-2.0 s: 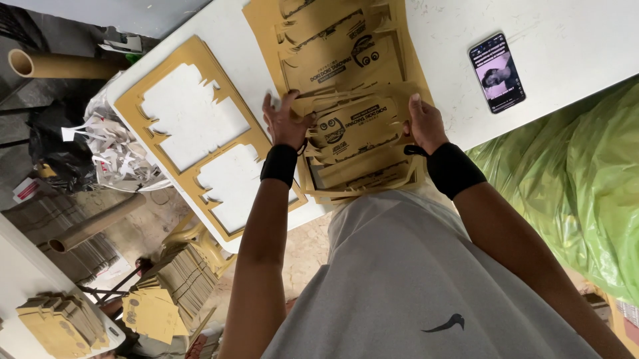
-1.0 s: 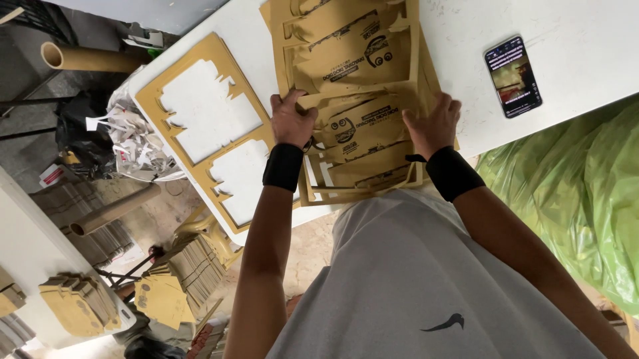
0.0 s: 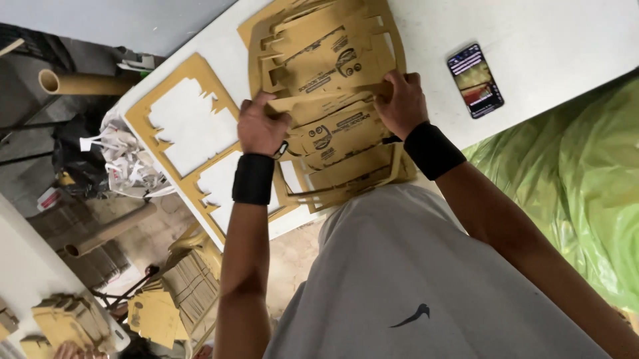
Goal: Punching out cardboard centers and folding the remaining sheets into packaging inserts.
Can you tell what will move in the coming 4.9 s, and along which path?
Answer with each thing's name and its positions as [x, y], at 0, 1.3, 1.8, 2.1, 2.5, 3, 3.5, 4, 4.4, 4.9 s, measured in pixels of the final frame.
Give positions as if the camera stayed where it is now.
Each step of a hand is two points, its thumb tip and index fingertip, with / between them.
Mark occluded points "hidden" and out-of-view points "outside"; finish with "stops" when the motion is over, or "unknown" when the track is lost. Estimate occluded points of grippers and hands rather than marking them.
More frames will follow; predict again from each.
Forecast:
bunch of cardboard offcut frames: [329, 97] [307, 97] [307, 123] [290, 134] [264, 127] [270, 163] [173, 184] [186, 199] [171, 168] [228, 157]
left hand: [286, 120]/[277, 102] [261, 135]/[260, 105] [246, 165]/[237, 135] [224, 166]/[206, 143] [211, 191]/[183, 170] [224, 214]/[195, 196] [131, 240]/[100, 244] [146, 239]/[127, 233] [128, 209]/[105, 202] [202, 183]/[191, 177]
right hand: [380, 98]/[386, 81] [373, 95]/[372, 85] [374, 104]/[373, 106] [434, 113]/[430, 105] [322, 124]/[336, 50] [336, 141]/[329, 113] [238, 149]/[223, 140] [216, 196]/[206, 181] [195, 159]/[184, 146] [246, 151]/[244, 140]

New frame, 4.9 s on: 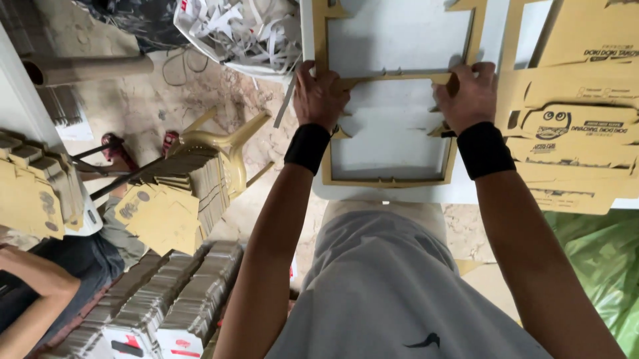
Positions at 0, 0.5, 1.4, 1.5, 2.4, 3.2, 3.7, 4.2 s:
single cardboard offcut frame: [564, 72] [564, 72] [564, 72] [564, 72] [599, 81] outside [486, 70] [405, 84]
left hand: [344, 94]/[334, 78] [343, 98]/[332, 81] [356, 94]/[331, 54] [364, 95]/[330, 62] [556, 91]/[561, 51] outside [376, 109]/[392, 66] [326, 111]/[327, 74]
right hand: [442, 88]/[455, 73] [444, 89]/[454, 73] [480, 125]/[500, 101] [535, 139]/[551, 123] outside outside [568, 92]/[587, 68] [481, 106]/[502, 82]

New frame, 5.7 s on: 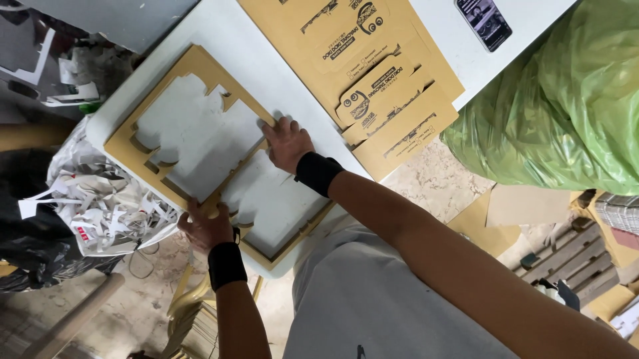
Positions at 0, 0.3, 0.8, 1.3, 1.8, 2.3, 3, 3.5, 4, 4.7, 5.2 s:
bunch of printed cardboard cutouts: [394, 115] [394, 115] [397, 104] [396, 109] [416, 94] [524, 18] outside outside outside stops
batch of printed foil-backed cardboard sheets: hidden hidden [365, 24] [365, 24] [365, 24] [365, 24] [365, 24] [365, 24] [365, 24] [368, 41] [372, 35]
left hand: [222, 207]/[195, 201] [247, 210]/[222, 204] [375, 166]/[346, 162] [379, 155]/[367, 154] [381, 147]/[373, 147] [450, 95]/[430, 83] [424, 117]/[421, 118] [413, 167]/[406, 169] [377, 166]/[356, 167] [378, 160]/[361, 159] [373, 160]/[356, 161]
right hand: [271, 151]/[265, 127] [314, 150]/[311, 133] [439, 110]/[449, 95] [432, 109]/[441, 91] [443, 105]/[449, 83] [577, 54]/[527, 56] outside outside [487, 70]/[482, 72] [455, 93]/[456, 77] [458, 85]/[454, 77]

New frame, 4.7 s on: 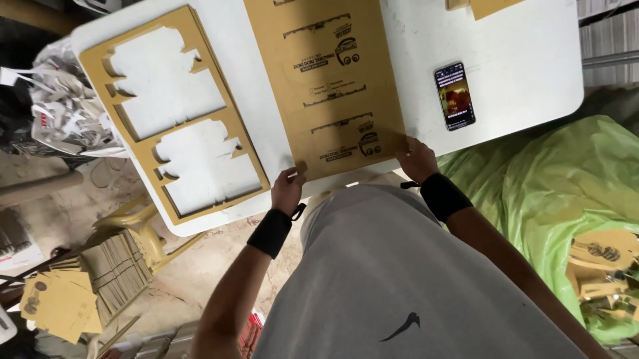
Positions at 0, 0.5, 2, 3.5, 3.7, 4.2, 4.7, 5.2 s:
left hand: [305, 176]/[296, 169] [298, 174]/[289, 169] [296, 170]/[292, 165] [304, 170]/[298, 166] [306, 169]/[299, 165] [313, 152]/[307, 157] [311, 158]/[300, 160] [312, 187]/[294, 166]
right hand: [395, 151]/[407, 139] [399, 145]/[405, 138] [402, 138]/[410, 128] [395, 148]/[410, 131] [394, 148]/[408, 131] [397, 144]/[407, 131] [407, 131]/[410, 123] [400, 158]/[405, 123]

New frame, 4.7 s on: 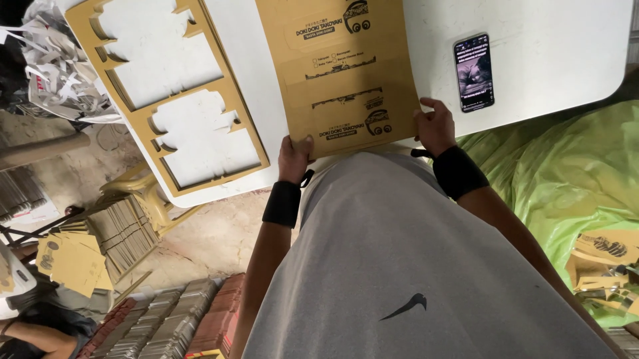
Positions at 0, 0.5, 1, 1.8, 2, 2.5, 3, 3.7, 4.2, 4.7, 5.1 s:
batch of printed foil-backed cardboard sheets: [337, 42] [339, 43] [341, 44] [341, 44] [341, 45] [339, 40] [339, 36] outside outside stops
left hand: [313, 136]/[301, 136] [313, 166]/[295, 141] [314, 164]/[298, 147] [314, 163]/[299, 149] [317, 149]/[301, 144] [301, 124]/[294, 129] [287, 109]/[287, 119] [272, 9]/[270, 16] outside outside outside
right hand: [418, 111]/[422, 101] [407, 142]/[416, 103] [404, 139]/[417, 106] [406, 140]/[420, 111] [409, 148]/[422, 107] [435, 129]/[431, 96] [418, 89]/[415, 72] outside outside outside outside

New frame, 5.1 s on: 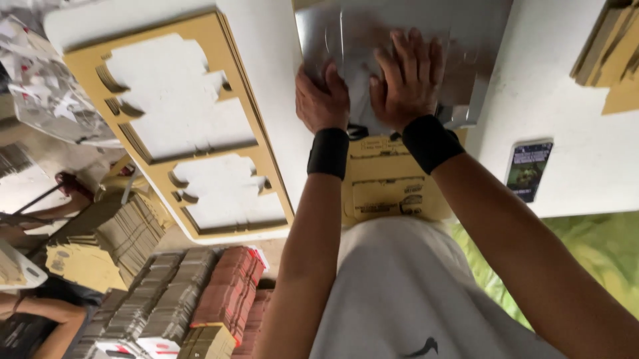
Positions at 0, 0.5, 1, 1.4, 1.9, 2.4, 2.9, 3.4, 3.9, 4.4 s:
batch of printed foil-backed cardboard sheets: [397, 65] [400, 63] [397, 47] [394, 55] [396, 48] [397, 143] [392, 144] [393, 138] stops
left hand: [331, 68]/[302, 65] [333, 64]/[304, 60] [329, 63]/[301, 57] [330, 62]/[302, 59] [321, 55]/[310, 54] [283, 198]/[294, 161] [354, 226]/[323, 190] [352, 243]/[326, 200] [334, 208]/[331, 203] [336, 205]/[328, 202]
right hand: [373, 74]/[378, 50] [366, 91]/[382, 57] [362, 87]/[379, 53] [405, 89]/[400, 67] [416, 77]/[414, 65] [553, 161]/[510, 132] [430, 238]/[463, 191] [436, 227]/[436, 194] [359, 222]/[369, 238] [353, 220]/[361, 232]

